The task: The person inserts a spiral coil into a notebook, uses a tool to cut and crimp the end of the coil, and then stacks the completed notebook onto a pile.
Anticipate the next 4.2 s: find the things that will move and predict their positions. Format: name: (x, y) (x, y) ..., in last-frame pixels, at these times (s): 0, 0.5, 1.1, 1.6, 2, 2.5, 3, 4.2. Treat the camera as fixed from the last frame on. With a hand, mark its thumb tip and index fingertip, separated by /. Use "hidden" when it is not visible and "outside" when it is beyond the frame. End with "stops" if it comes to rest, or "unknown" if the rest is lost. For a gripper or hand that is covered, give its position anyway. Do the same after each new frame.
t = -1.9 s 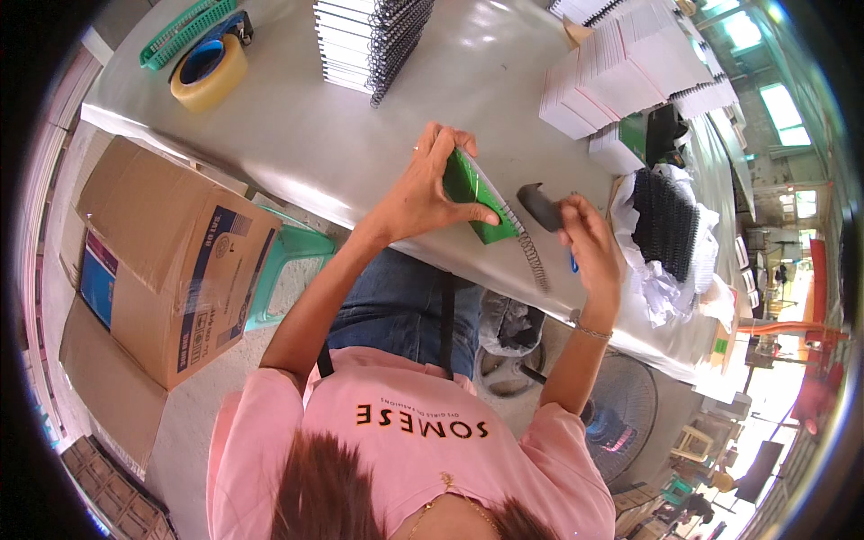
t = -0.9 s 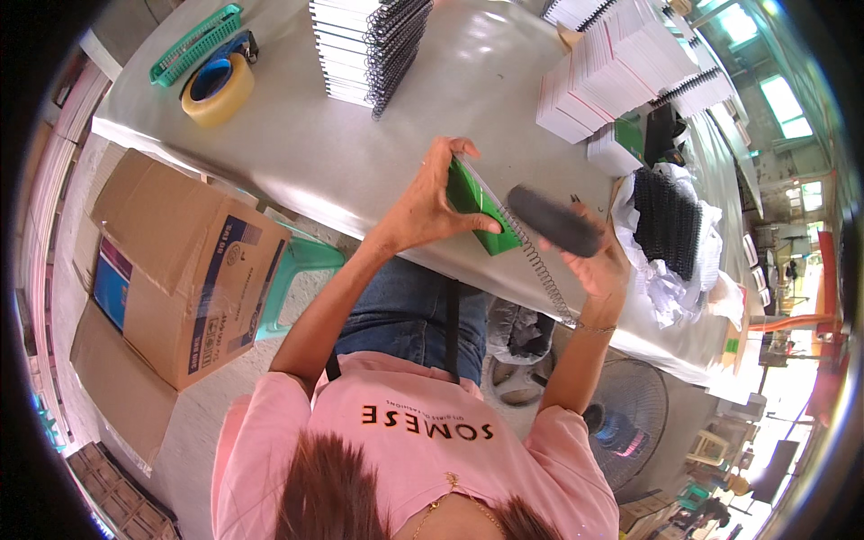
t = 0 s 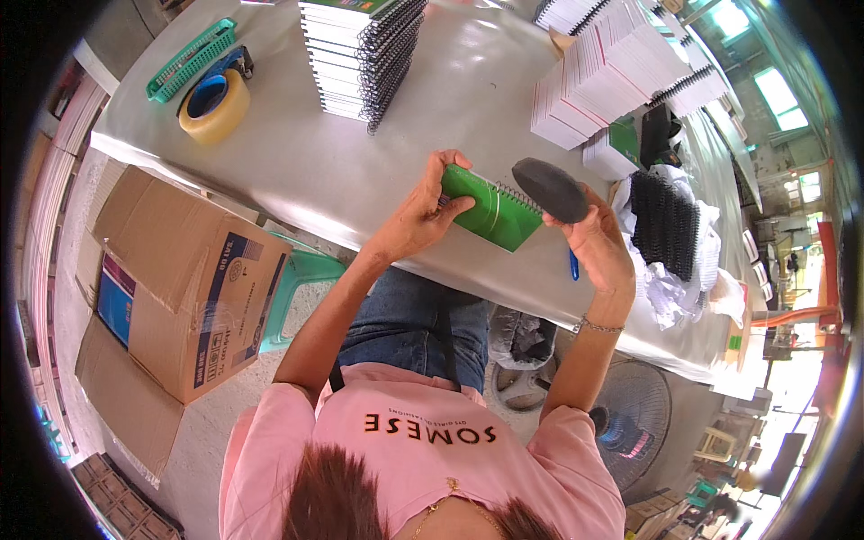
black rubber pad: (549, 189) (544, 214) (508, 192) (511, 201) (490, 183) (513, 175) stops
blue-handled cutting pliers: (574, 262) (574, 262) (574, 262) (574, 262) (574, 262) (574, 262) (516, 241) (467, 261)
black spiral coil: (516, 198) (517, 223) (512, 230) (507, 229) (495, 217) (503, 203) (503, 193) (496, 190)
left hand: (467, 205)/(461, 163) (459, 203)/(463, 181) (456, 198)/(467, 174) (453, 194)/(471, 166) (456, 190)/(476, 155) (472, 196)/(469, 178) (469, 197)/(473, 180) (448, 209)/(461, 189)
right hand: (587, 211)/(555, 201) (584, 231)/(552, 217) (527, 210)/(521, 201) (526, 201)/(517, 199) (514, 192)/(508, 188) (565, 243)/(595, 222) (491, 264)/(540, 222) (490, 255)/(453, 249)

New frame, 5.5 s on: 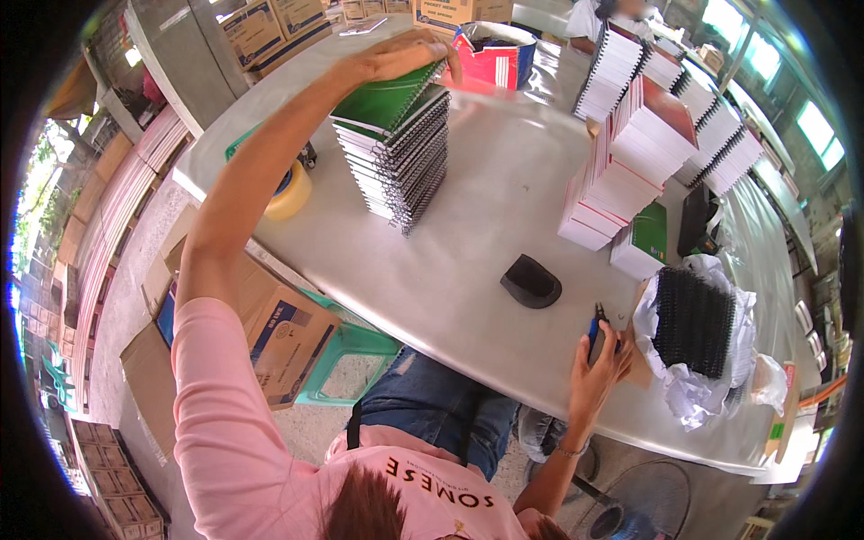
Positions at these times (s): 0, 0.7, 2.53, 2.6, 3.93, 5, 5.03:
green notebook: (387, 100) (401, 117) (394, 114) stops
green notebook: (649, 229) (649, 229) (459, 311) (454, 310) (497, 296) (499, 312) (499, 311)
black spiral coil: (417, 99) (427, 118) (419, 121) stops
black spiral coil: hidden hidden hidden hidden (558, 331) (539, 308) (538, 307)
left hand: (446, 52)/(454, 78) (454, 85)/(458, 104) (466, 318)/(461, 295) (478, 322)/(462, 295) (512, 319)/(487, 286) (491, 307)/(473, 261) (490, 306)/(471, 259)
right hand: (589, 341)/(608, 324) (680, 260)/(683, 252) (719, 347)/(728, 350) (717, 349)/(727, 352) (548, 325)/(559, 312) (526, 309)/(534, 304) (526, 307)/(533, 303)

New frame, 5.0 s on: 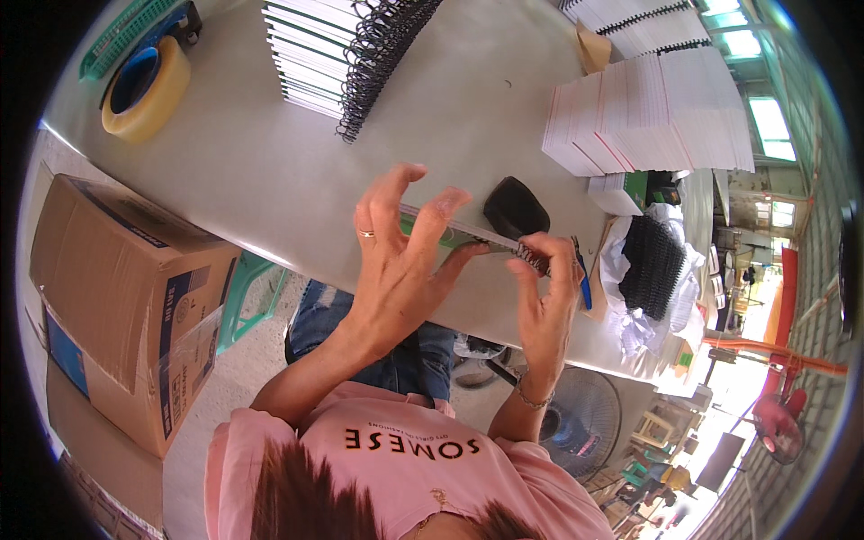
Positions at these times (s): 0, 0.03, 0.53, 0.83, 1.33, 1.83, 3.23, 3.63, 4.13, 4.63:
green notebook: (452, 232) (452, 230) (436, 239) (430, 232) (433, 237) (448, 238) (450, 251) (448, 256) (454, 256) (478, 242)
black rubber pad: (516, 208) (516, 208) (512, 211) (509, 214) (494, 256) (526, 294) (515, 232) (492, 283) (485, 241) (510, 202)
black spiral coil: (532, 256) (532, 256) (511, 282) (508, 296) (505, 306) (503, 311) (492, 314) (481, 300) (473, 279) (499, 247)
left hand: (470, 250)/(463, 196) (468, 248)/(460, 194) (451, 267)/(430, 216) (447, 268)/(428, 210) (457, 276)/(430, 203) (467, 281)/(438, 209) (464, 299)/(449, 193) (463, 298)/(448, 192) (462, 295)/(452, 192) (481, 257)/(459, 192)
right hand: (516, 256)/(524, 249) (517, 253)/(524, 248) (512, 249)/(521, 227) (498, 245)/(513, 230) (519, 288)/(514, 273) (541, 328)/(543, 311) (502, 266)/(522, 256) (506, 323)/(514, 299) (499, 327)/(510, 299) (540, 233)/(547, 209)

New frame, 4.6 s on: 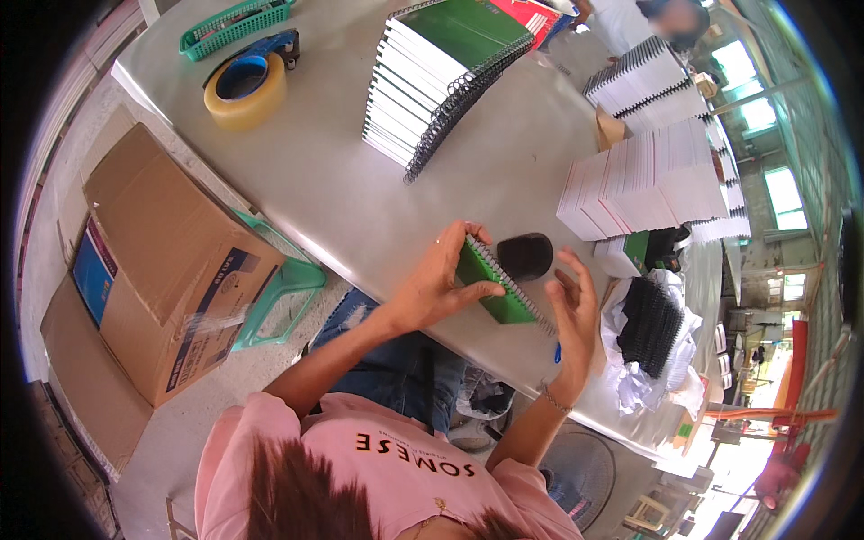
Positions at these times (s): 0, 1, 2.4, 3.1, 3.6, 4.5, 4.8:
green notebook: (495, 283) (497, 275) (540, 156) (464, 13) (468, 23) stops
green notebook: (636, 250) (636, 250) (636, 250) (636, 250) (636, 250) (620, 237) (629, 242)
blue-handled cutting pliers: (558, 352) (539, 333) (587, 319) (571, 304) (571, 319) stops
black spiral coil: (513, 286) (517, 272) (545, 100) outside outside stops
left hand: (497, 290)/(485, 236) (484, 263)/(481, 248) (457, 116)/(440, 94) outside outside/(370, 6) (293, 116)/(270, 99) (376, 203)/(361, 183)
right hand: (547, 279)/(556, 262) (517, 340)/(556, 305) (614, 316)/(597, 295) (564, 309)/(583, 294) (576, 310)/(588, 298) (631, 230)/(636, 242) (645, 238)/(647, 242)

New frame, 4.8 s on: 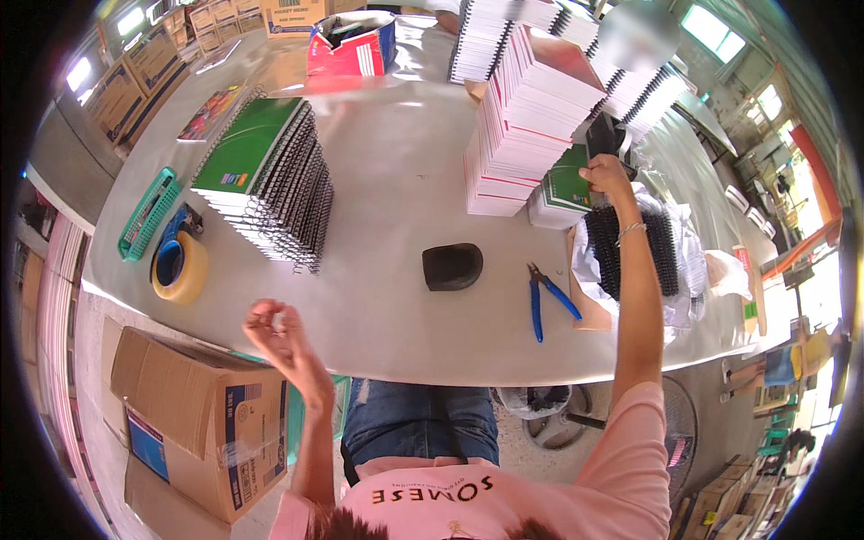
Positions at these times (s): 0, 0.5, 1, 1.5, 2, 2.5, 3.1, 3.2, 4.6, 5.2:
green notebook: (570, 180) (498, 292) (381, 300) (382, 301) (385, 299) (381, 300) (374, 303) (369, 306) (370, 300) (364, 304)
black spiral coil: hidden hidden hidden hidden hidden hidden (673, 238) (672, 240) (430, 306) (458, 303)
left hand: (290, 310)/(272, 302) (473, 299)/(467, 265) (366, 312)/(384, 289) (422, 314)/(400, 295) (434, 311)/(404, 300) (429, 306)/(403, 296) (419, 306)/(393, 294) (414, 310)/(389, 299) (414, 310)/(395, 297) (382, 294)/(345, 273)
right hand: (580, 166)/(585, 169) (517, 298)/(528, 297) (657, 268)/(670, 259) (652, 271)/(662, 264) (652, 267)/(662, 261) (651, 270)/(659, 265) (678, 267)/(680, 266) (679, 265)/(681, 262) (437, 312)/(432, 294) (419, 299)/(425, 288)

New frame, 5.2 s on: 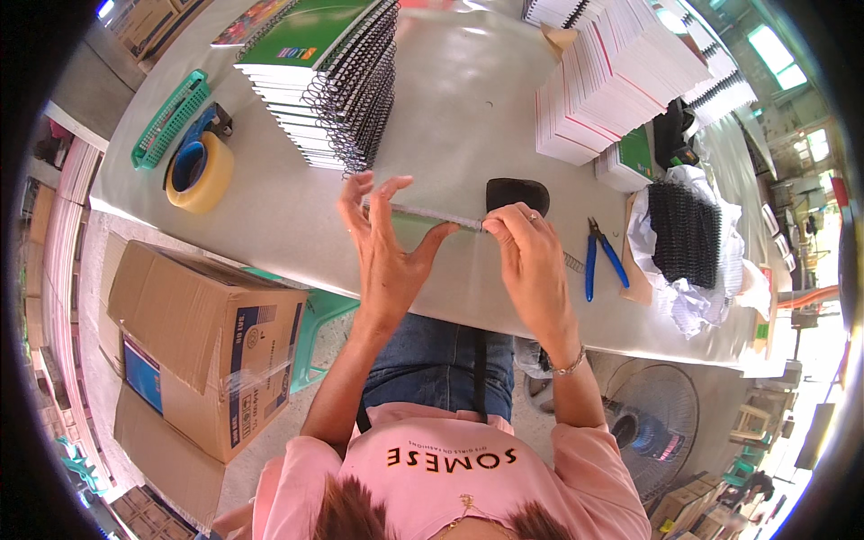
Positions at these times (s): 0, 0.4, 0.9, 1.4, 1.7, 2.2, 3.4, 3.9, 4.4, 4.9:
green notebook: (421, 225) (434, 231) (445, 233) (448, 235) (445, 229) (449, 235) (464, 250) (490, 237) (493, 239) (497, 237)
black rubber pad: (517, 197) (517, 202) (528, 255) (518, 235) (511, 233) (498, 238) (493, 213) (539, 208) stops
blue-handled cutting pliers: (599, 254) (599, 254) (599, 254) (599, 254) (599, 254) (599, 254) (599, 254) (599, 254) (497, 280) (463, 284)
black spiral coil: (529, 243) (522, 276) (517, 281) (514, 272) (508, 268) (509, 278) (487, 259) (505, 222) (505, 220) (497, 218)
left hand: (447, 217)/(412, 186) (452, 249)/(417, 205) (469, 258)/(422, 197) (467, 255)/(422, 188) (469, 257)/(413, 164) (469, 267)/(427, 174) (479, 271)/(447, 187) (461, 227)/(449, 208) (460, 236)/(458, 219) (443, 247)/(459, 220)
right hand: (488, 230)/(496, 220) (502, 223)/(525, 197) (565, 273)/(546, 267) (524, 254)/(527, 238) (530, 267)/(534, 251) (517, 272)/(526, 257) (500, 237)/(509, 220) (590, 267)/(621, 244) (482, 310)/(516, 256) (457, 314)/(479, 266)

